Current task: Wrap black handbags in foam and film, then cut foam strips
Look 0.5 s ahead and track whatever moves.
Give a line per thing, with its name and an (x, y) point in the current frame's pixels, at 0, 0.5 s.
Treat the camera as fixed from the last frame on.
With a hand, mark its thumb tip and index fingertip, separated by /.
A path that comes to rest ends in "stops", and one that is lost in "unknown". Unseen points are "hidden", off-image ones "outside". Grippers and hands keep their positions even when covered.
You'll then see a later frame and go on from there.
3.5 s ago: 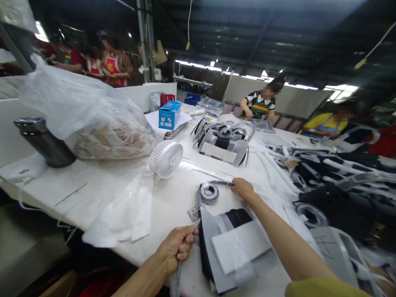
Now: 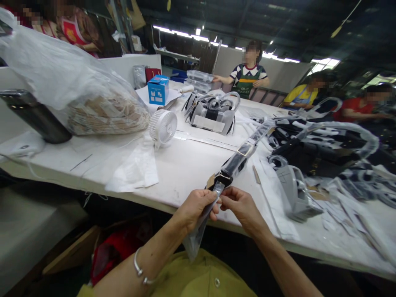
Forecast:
short translucent strap sleeve: (199, 229) (205, 221)
right hand: (216, 197)/(220, 198) (224, 195)/(221, 204)

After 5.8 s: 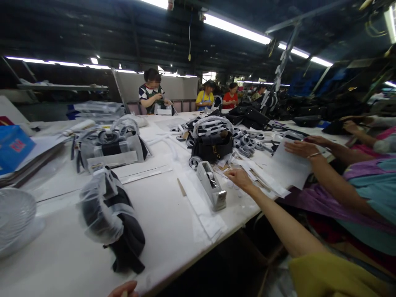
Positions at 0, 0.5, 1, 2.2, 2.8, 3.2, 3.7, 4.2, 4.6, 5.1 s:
black handbag wrapped in foam: (118, 219) (118, 219) (118, 219) (118, 219) (97, 227) (97, 228) (109, 228) (107, 219) (105, 209) (100, 216)
short translucent strap sleeve: hidden hidden (231, 180) outside outside outside outside outside outside outside
right hand: (226, 176)/(228, 176) (223, 172)/(226, 172) (229, 171)/(229, 171) (134, 273)/(146, 275) outside outside outside (140, 258)/(145, 253) (123, 255)/(130, 255) (108, 259)/(122, 261)

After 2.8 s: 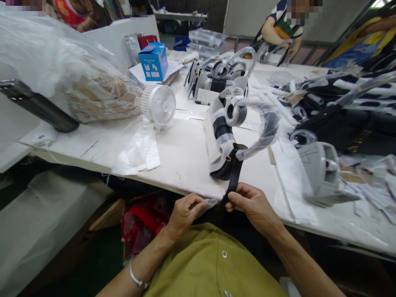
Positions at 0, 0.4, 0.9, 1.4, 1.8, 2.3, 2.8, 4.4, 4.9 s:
black handbag wrapped in foam: (225, 140) (225, 141) (226, 146) (225, 139) (226, 131) (225, 134) (225, 137) hidden hidden
short translucent strap sleeve: (208, 205) (206, 208) (215, 208) (228, 193) (225, 197) (224, 200) (228, 188) hidden hidden
left hand: (205, 203)/(203, 208) (204, 208)/(202, 212) (215, 209)/(214, 208) (224, 175)/(224, 179) (227, 165)/(226, 170) (230, 168)/(224, 176) (229, 182)/(236, 174) unknown
right hand: (228, 194)/(228, 197) (226, 194)/(227, 196) (223, 194)/(222, 195) (244, 181)/(235, 179) (241, 171)/(235, 174) (235, 166)/(234, 174) (235, 165)/(233, 175) (353, 171)/(340, 171) unknown

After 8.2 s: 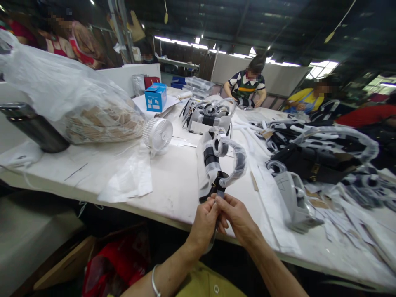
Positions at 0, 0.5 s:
left hand: (222, 198)/(225, 213) (223, 243)/(226, 258)

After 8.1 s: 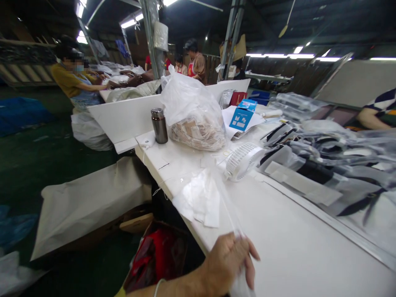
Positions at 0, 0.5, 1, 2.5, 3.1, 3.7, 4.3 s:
long white foam strip: (238, 247) (248, 279) outside outside outside outside outside

